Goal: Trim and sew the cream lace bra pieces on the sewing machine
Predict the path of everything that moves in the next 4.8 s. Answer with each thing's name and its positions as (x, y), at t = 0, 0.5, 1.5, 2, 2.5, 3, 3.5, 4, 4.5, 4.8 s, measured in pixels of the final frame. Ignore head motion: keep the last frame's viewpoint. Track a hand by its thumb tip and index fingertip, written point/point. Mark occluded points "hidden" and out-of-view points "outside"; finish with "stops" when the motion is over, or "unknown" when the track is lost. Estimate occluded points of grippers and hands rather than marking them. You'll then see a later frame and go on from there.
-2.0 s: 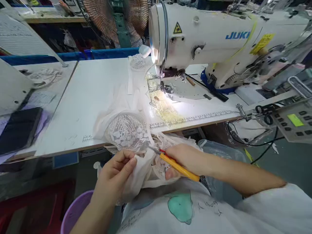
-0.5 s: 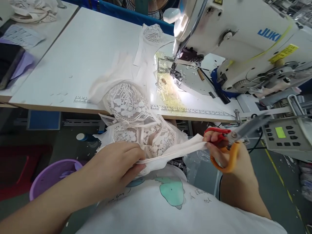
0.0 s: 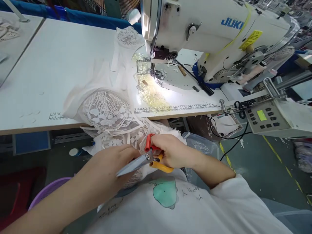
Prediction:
red and orange scissors: (150, 158) (148, 154) (164, 154) (171, 150) (163, 129) (163, 127) (159, 126) (167, 145) stops
cream lace bra piece: (134, 174) (136, 171) (124, 173) (137, 166) (146, 164) (141, 162) (136, 163) (137, 162) (136, 160) (134, 159)
left hand: (134, 163)/(139, 164) (132, 157)/(131, 165) (105, 156)/(102, 161) (126, 145)/(120, 125) (144, 143)/(144, 126) (147, 138)/(142, 148) (143, 139)/(137, 147) (144, 136)/(137, 144) (145, 136)/(140, 142) (146, 136)/(142, 140)
right hand: (151, 162)/(154, 156) (153, 158)/(150, 152) (149, 169)/(160, 157) (156, 162)/(165, 153) (140, 141)/(152, 133) (142, 138)/(154, 130) (149, 142)/(156, 134) (162, 165)/(172, 148) (157, 165)/(172, 149) (155, 159)/(169, 150)

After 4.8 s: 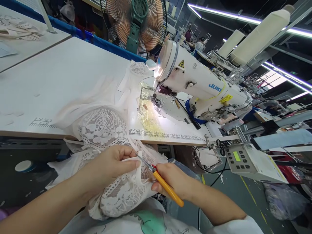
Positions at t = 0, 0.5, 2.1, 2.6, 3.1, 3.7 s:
red and orange scissors: (158, 175) (165, 163) (183, 164) (192, 169) (188, 186) (125, 206)
cream lace bra piece: (126, 190) (128, 189) (115, 180) (152, 179) outside outside
left hand: (144, 164)/(138, 167) (140, 162)/(129, 168) unknown
right hand: (145, 191)/(159, 181) (156, 176)/(165, 172) (172, 167)/(174, 165) (183, 170)/(183, 166) (177, 182)/(176, 184) (126, 197)/(121, 198)

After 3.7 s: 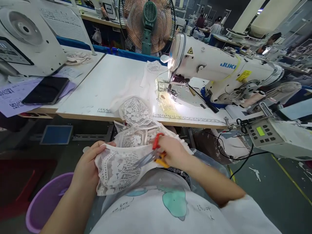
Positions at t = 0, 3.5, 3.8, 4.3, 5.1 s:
red and orange scissors: (155, 155) (108, 144) (137, 129) (142, 115) (138, 103)
cream lace bra piece: (135, 110) (104, 133) (127, 153) (128, 145) (133, 139)
left hand: (109, 146)/(104, 149) (96, 148)/(97, 136) (111, 141)/(112, 143) (121, 133)/(122, 130) (144, 119)/(137, 121)
right hand: (155, 150)/(152, 150) (117, 143)/(118, 138) (145, 133)/(144, 130) (151, 120)/(154, 115) (148, 115)/(152, 108)

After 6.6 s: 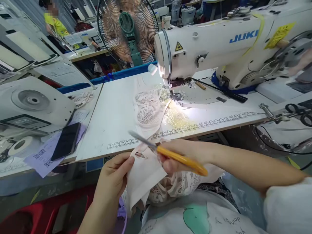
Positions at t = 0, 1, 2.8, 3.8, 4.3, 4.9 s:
red and orange scissors: (163, 151) (163, 166) (231, 138) (190, 164) (200, 164) (216, 160)
cream lace bra piece: (144, 172) (143, 178) (178, 177) (160, 187) (168, 182) (183, 178)
left hand: (135, 157)/(135, 156) (139, 159)/(137, 164) (171, 175)/(166, 178) (151, 160)/(156, 168) (145, 160)/(146, 164) (168, 154)/(162, 137)
right hand: (158, 172)/(167, 163) (155, 189)/(172, 174) (216, 141)/(225, 140) (183, 177)/(200, 166) (184, 174)/(193, 168) (201, 172)/(204, 161)

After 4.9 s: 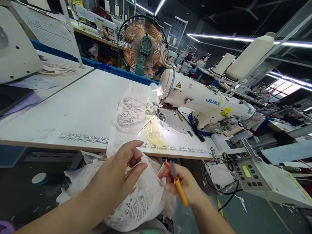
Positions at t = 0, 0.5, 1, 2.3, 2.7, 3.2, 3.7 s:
red and orange scissors: (176, 181) (166, 156) (162, 150) (159, 167) (165, 181) (197, 223) (181, 170)
cream lace bra piece: (139, 198) (144, 198) (134, 193) (128, 193) (121, 195) (118, 212) (126, 185)
left hand: (141, 163)/(142, 145) (149, 162)/(147, 152) (147, 155)/(130, 169) (142, 158)/(128, 165) (135, 156)/(129, 165) unknown
right hand: (162, 190)/(166, 181) (145, 169)/(157, 157) (153, 169)/(154, 158) (147, 175)/(163, 172) (149, 191)/(156, 178) outside/(173, 218) (180, 176)/(185, 177)

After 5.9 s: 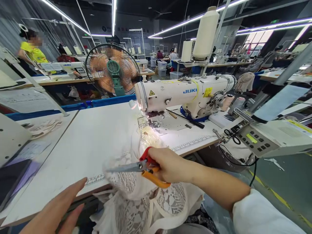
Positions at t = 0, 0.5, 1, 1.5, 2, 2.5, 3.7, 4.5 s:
red and orange scissors: (145, 167) (159, 186) (157, 159) (159, 156) (160, 152) (165, 167) (163, 157) (199, 150)
cream lace bra piece: (132, 172) (139, 216) (131, 197) (139, 192) (139, 191) (141, 190) (142, 190) (140, 205)
right hand: (152, 175)/(150, 168) (164, 195)/(163, 186) (164, 165)/(170, 160) (156, 172)/(167, 160) (156, 166)/(166, 157) (162, 186)/(171, 173) (153, 172)/(159, 159) (183, 156)/(189, 154)

